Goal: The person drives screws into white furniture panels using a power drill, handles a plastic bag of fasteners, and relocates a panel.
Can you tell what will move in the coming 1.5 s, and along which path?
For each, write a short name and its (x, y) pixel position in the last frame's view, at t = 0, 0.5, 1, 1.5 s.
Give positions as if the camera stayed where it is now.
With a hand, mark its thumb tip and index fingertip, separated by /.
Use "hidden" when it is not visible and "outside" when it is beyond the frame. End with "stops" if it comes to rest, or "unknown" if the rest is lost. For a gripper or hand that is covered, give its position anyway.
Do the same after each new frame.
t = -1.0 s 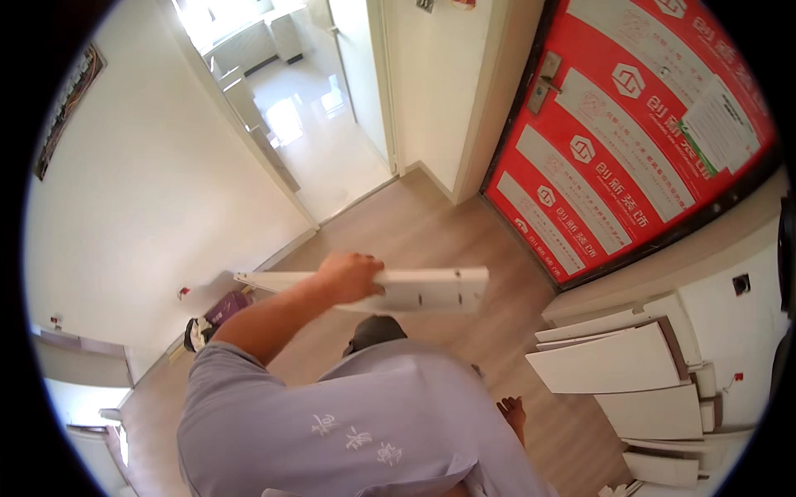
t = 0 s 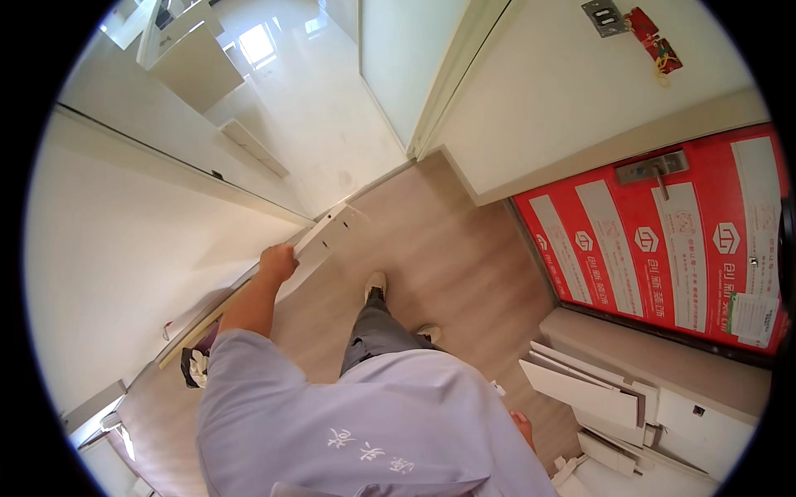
white furniture panel with slots: (305, 255) (315, 234) (296, 233) (294, 228)
left hand: (296, 265)/(288, 258) (304, 234)/(302, 230) (281, 240)/(278, 225) (266, 248)/(254, 228)
right hand: (510, 412)/(508, 410) (514, 431)/(512, 429) (507, 406)/(505, 404) (495, 410)/(495, 407)

